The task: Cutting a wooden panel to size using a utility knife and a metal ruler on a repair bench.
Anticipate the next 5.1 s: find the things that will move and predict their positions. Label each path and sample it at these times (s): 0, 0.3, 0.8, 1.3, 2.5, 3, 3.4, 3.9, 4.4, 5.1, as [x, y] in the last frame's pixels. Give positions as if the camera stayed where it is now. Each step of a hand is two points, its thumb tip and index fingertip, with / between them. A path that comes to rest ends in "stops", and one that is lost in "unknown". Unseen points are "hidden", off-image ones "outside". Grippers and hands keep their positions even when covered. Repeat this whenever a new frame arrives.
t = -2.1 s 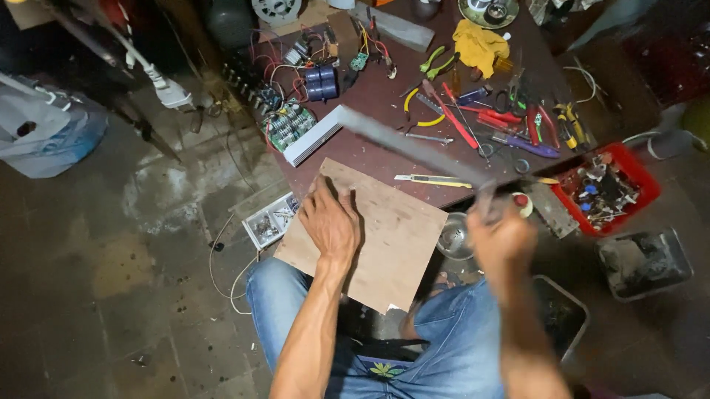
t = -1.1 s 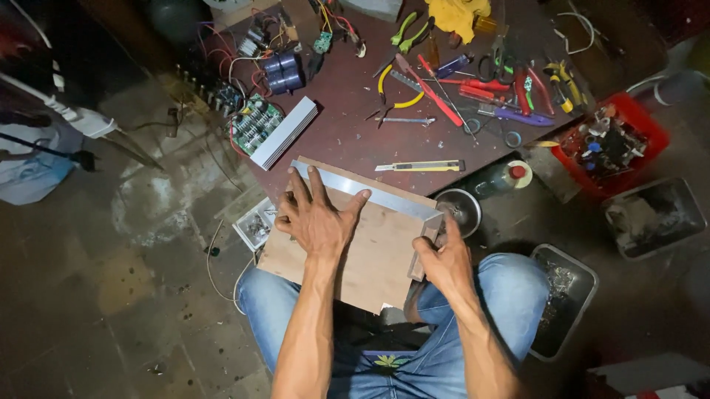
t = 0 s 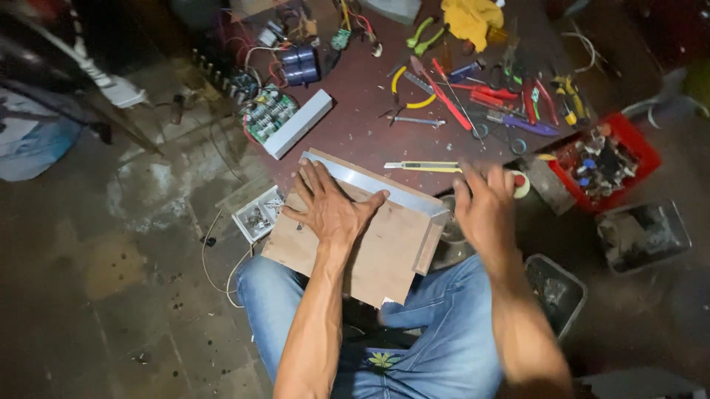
metal try square ruler: [386, 192] [383, 191] [356, 181] [330, 172] [367, 184] [374, 187] [329, 169] [340, 178] [365, 184] [385, 193]
yellow utility knife: [428, 166] [427, 162] [358, 159] [328, 156] [375, 173] [386, 173] [327, 154] [339, 162] [379, 179] [424, 198]
left hand: [386, 193]/[315, 165] [386, 191]/[315, 166] [379, 196]/[315, 166] [365, 206]/[315, 166] [380, 193]/[316, 167] [387, 189]/[316, 165] [365, 205]/[316, 166] [361, 207]/[316, 166] [381, 194]/[317, 166] [389, 191]/[316, 166]
right hand: [454, 187]/[458, 167] [433, 170]/[437, 171] [361, 166]/[374, 169] [338, 162]/[349, 170] [395, 185]/[397, 185] [400, 186]/[403, 182] [338, 163]/[346, 168] [356, 174]/[364, 180] [395, 193]/[397, 188] [447, 215]/[449, 215]

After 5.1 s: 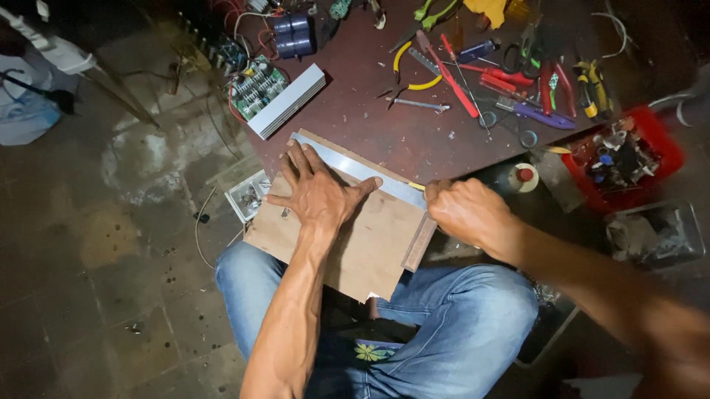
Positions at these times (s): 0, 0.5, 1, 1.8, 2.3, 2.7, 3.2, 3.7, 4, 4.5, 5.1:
metal try square ruler: [377, 181] [381, 179] [317, 153] [335, 164] [375, 180] [377, 179] [315, 153] [311, 148] [302, 143] [364, 175] [385, 181]
yellow utility knife: [420, 187] [464, 190] [320, 137] [340, 148] [433, 191] [423, 168] [316, 136] [312, 134] [311, 137] [401, 177] [420, 185]
left hand: [381, 178]/[305, 147] [380, 182]/[305, 148] [349, 188]/[305, 148] [355, 192]/[306, 148] [380, 180]/[304, 149] [378, 183]/[305, 148] [350, 193]/[307, 148] [357, 192]/[307, 150] [356, 192]/[308, 150] [377, 177]/[304, 147] [382, 182]/[306, 147]
right hand: [444, 208]/[446, 207] [481, 208]/[486, 202] [335, 150]/[341, 152] [360, 162]/[365, 167] [461, 213]/[462, 210] [447, 191]/[452, 196] [329, 148]/[340, 155] [330, 146]/[339, 153] [331, 153]/[336, 158] [423, 194]/[426, 196] [499, 233]/[509, 239]

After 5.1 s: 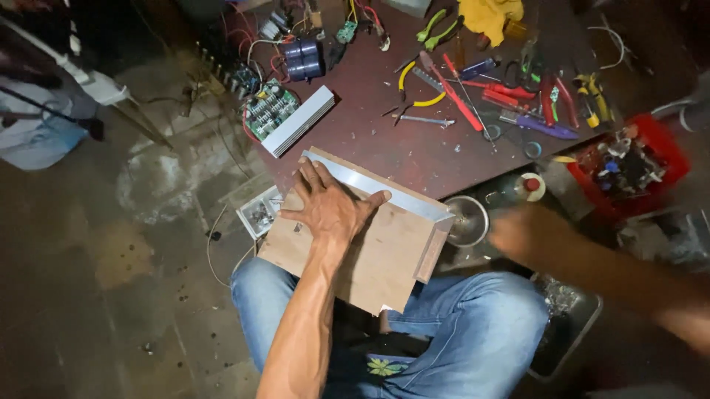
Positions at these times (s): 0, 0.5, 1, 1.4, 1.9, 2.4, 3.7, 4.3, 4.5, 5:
plywood panel: [352, 232] [347, 237] [352, 237] [344, 236] [306, 247] [294, 229] [275, 240] [267, 240] [268, 249] [283, 267]
metal try square ruler: [388, 194] [380, 193] [458, 134] [430, 118] stops
yellow utility knife: [422, 197] [438, 203] [508, 168] [468, 147] [471, 153] stops
green-handled pliers: [435, 32] [435, 32] [435, 32] [435, 32] [418, 40] [463, 24] [425, 294] [411, 327] [410, 319] [408, 306]
left hand: [386, 196]/[311, 165] [384, 196]/[313, 165] [326, 214]/[249, 204] [310, 259]/[317, 259] [269, 276]/[262, 268] [243, 264]/[247, 255] [221, 272]/[227, 293] [209, 263]/[213, 265] [210, 271]/[209, 277] [229, 271]/[226, 283]
right hand: [502, 242]/[512, 248] [423, 224]/[442, 207] [485, 180]/[488, 185] [455, 153]/[466, 150] [416, 51]/[415, 30] [469, 54]/[479, 41] [420, 301]/[425, 255] [398, 330]/[404, 339] [410, 324]/[403, 300] [404, 307]/[402, 282]

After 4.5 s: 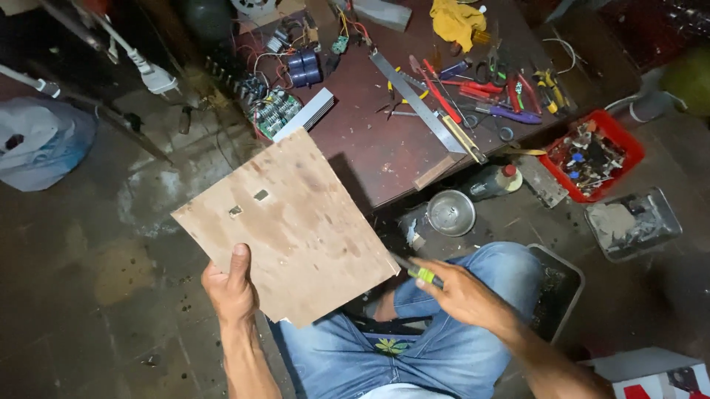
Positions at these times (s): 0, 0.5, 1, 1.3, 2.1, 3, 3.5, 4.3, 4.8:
plywood panel: [288, 227] [308, 232] [313, 242] [320, 240] [323, 241] [330, 258] [320, 255] [327, 260] [333, 264]
green-handled pliers: [420, 273] [418, 260] [420, 255] [416, 245] [412, 245] [412, 262] [412, 240] [403, 250] [407, 228]
left hand: [239, 247]/[237, 253] [263, 236]/[260, 248] [270, 239]/[267, 249] [279, 241]/[277, 251] [289, 243]/[287, 253] [285, 261]/[284, 245] [277, 259]/[275, 247] [283, 260]/[283, 245] [290, 265]/[290, 256]
right hand: [420, 282]/[412, 265] [414, 267]/[410, 248] [421, 268]/[414, 250] [416, 254]/[408, 231] [413, 255]/[409, 234] [405, 279]/[409, 279] [409, 254]/[405, 219] [398, 261]/[401, 262] [401, 239]/[401, 214]

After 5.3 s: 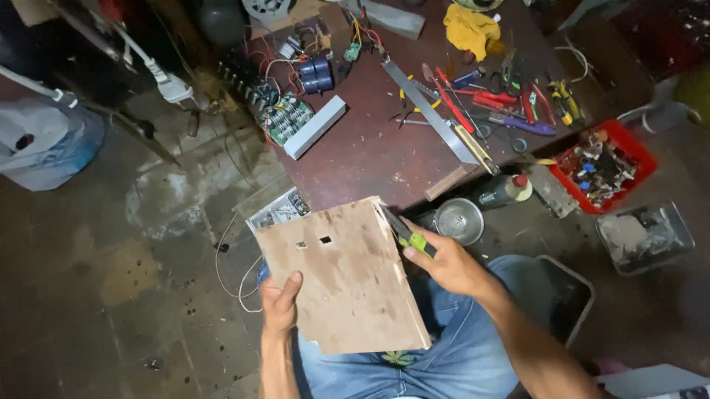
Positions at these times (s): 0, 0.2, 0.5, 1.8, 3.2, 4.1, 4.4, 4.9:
plywood panel: [341, 277] [328, 266] [327, 270] [307, 255] [317, 263] [268, 259] [277, 265] [302, 267]
green-handled pliers: [414, 241] [415, 257] [410, 256] [409, 275] [405, 274] [404, 267] [401, 259] [402, 257]
left hand: [296, 273]/[297, 256] [283, 269]/[282, 255] [284, 274]/[283, 260] [263, 270]/[259, 283] [267, 257]/[270, 260] [221, 281]/[226, 285] [233, 282]/[227, 268] [255, 277]/[253, 275]
right hand: [405, 254]/[401, 227] [410, 266]/[403, 228] [403, 267]/[399, 235] [408, 287]/[404, 241] [400, 288]/[390, 258] [419, 281]/[395, 238] [408, 272]/[396, 244] [396, 271]/[391, 244]

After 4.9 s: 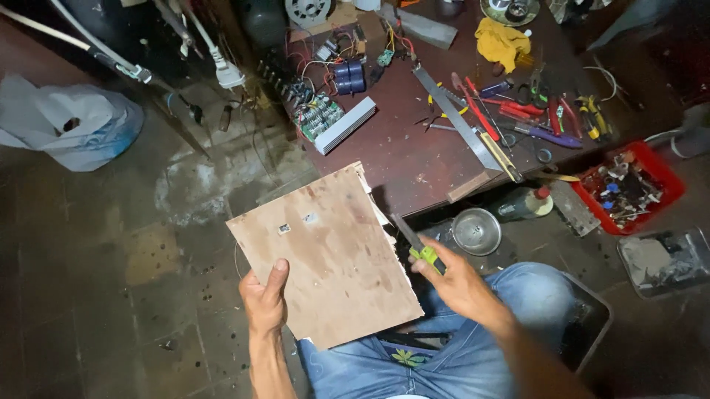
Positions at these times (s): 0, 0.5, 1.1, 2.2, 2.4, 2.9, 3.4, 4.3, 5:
plywood panel: [325, 256] [335, 257] [346, 271] [347, 272] [352, 273] [362, 293] [360, 278] [367, 275] [343, 269]
green-handled pliers: [423, 253] [424, 254] [420, 274] [433, 244] [430, 245] [425, 265] [430, 232] [430, 227] [423, 222]
left hand: [281, 260]/[278, 260] [292, 261]/[281, 278] [298, 273]/[294, 252] [303, 275]/[300, 262] [308, 274]/[306, 261] [315, 279]/[321, 260] [314, 274]/[311, 256] [323, 275]/[321, 264] [298, 269]/[293, 251]
right hand: [417, 265]/[412, 240] [430, 272]/[425, 221] [424, 291]/[423, 292] [428, 255]/[428, 208] [429, 258]/[434, 210] [417, 283]/[423, 286] [425, 241]/[427, 194] [426, 238]/[426, 204] [420, 231]/[411, 225]

